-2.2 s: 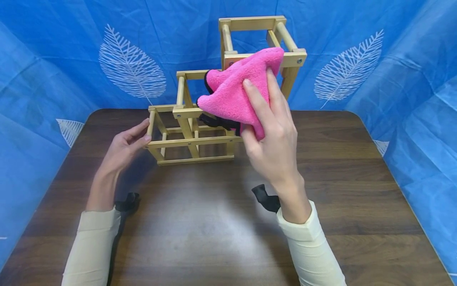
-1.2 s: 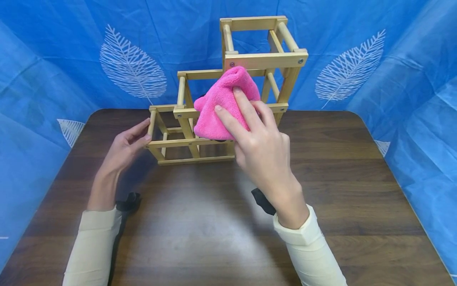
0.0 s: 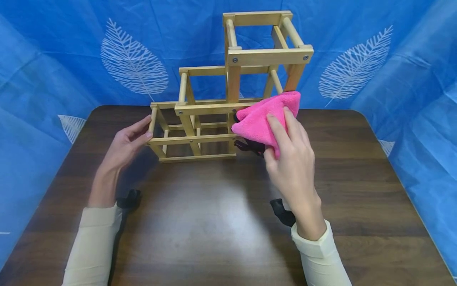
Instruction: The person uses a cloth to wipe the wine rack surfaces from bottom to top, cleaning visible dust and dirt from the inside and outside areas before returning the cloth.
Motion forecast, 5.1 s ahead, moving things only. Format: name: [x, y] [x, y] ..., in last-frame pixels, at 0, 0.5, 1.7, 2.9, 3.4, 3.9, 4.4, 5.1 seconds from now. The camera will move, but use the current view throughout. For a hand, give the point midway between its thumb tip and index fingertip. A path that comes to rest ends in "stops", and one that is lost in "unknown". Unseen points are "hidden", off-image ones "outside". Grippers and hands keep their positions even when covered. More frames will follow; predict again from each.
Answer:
pink cloth with black trim: [264, 120] [250, 125] [176, 131] [226, 126] [247, 123] [267, 120] [256, 122] [214, 127]
right hand: [272, 130] [256, 133] [180, 145] [236, 135] [254, 131] [274, 127] [261, 128] [216, 137]

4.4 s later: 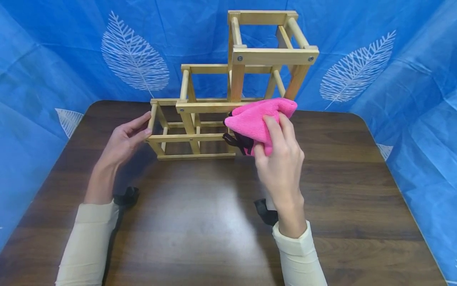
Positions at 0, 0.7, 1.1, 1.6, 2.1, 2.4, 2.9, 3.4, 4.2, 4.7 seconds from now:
pink cloth with black trim: [258, 122] [216, 126] [183, 137] [194, 135] [254, 116] [260, 109] [244, 116] [226, 126] [223, 135] [222, 143]
right hand: [263, 128] [218, 135] [202, 143] [217, 140] [275, 124] [272, 118] [243, 124] [229, 135] [226, 143] [226, 150]

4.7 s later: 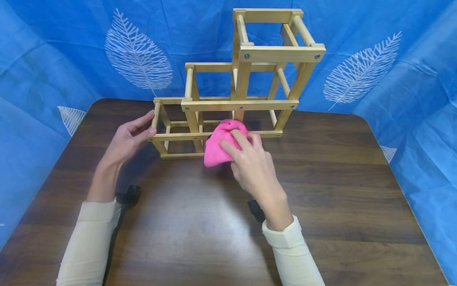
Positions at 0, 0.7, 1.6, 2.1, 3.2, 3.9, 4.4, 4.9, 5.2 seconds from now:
pink cloth with black trim: [226, 142] [241, 146] [274, 146] [244, 146] [198, 148] [163, 150] [164, 150] [189, 149] [200, 148]
right hand: [230, 150] [247, 153] [281, 149] [251, 150] [202, 155] [166, 156] [168, 156] [194, 154] [206, 155]

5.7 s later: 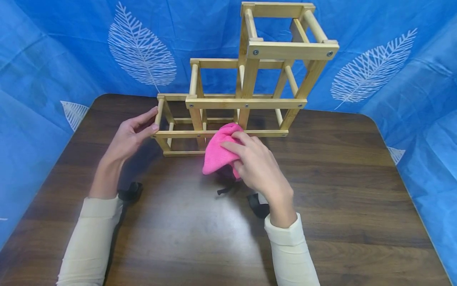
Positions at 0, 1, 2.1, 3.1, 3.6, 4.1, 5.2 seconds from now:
pink cloth with black trim: [224, 148] [282, 146] [292, 131] [291, 130] [287, 139] [204, 146] [170, 147]
right hand: [229, 152] [293, 145] [298, 131] [298, 129] [294, 138] [215, 152] [169, 155]

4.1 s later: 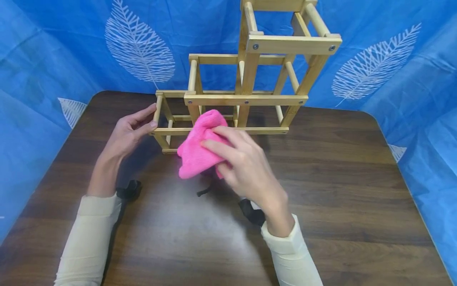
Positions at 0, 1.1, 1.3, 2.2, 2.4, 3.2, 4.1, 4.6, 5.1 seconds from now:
pink cloth with black trim: [203, 144] [168, 145] [170, 144] [197, 144] [205, 143] [234, 144] [254, 81] [246, 77] [245, 85]
right hand: [214, 149] [168, 153] [168, 152] [198, 152] [206, 150] [240, 149] [257, 93] [243, 88] [239, 97]

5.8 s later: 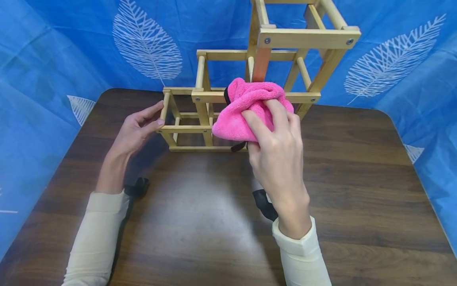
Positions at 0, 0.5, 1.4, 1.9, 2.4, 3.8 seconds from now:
pink cloth with black trim: [251, 110] [250, 122] [300, 127] [357, 114] [355, 112] [387, 102]
wooden stepped wine rack: [255, 85] [255, 85] [255, 85] [255, 85] [256, 85] [247, 113]
left hand: [165, 111] [165, 111] [164, 110] [175, 95] [201, 88] [175, 87]
right hand: [245, 123] [247, 136] [311, 134] [365, 115] [363, 115] [389, 107]

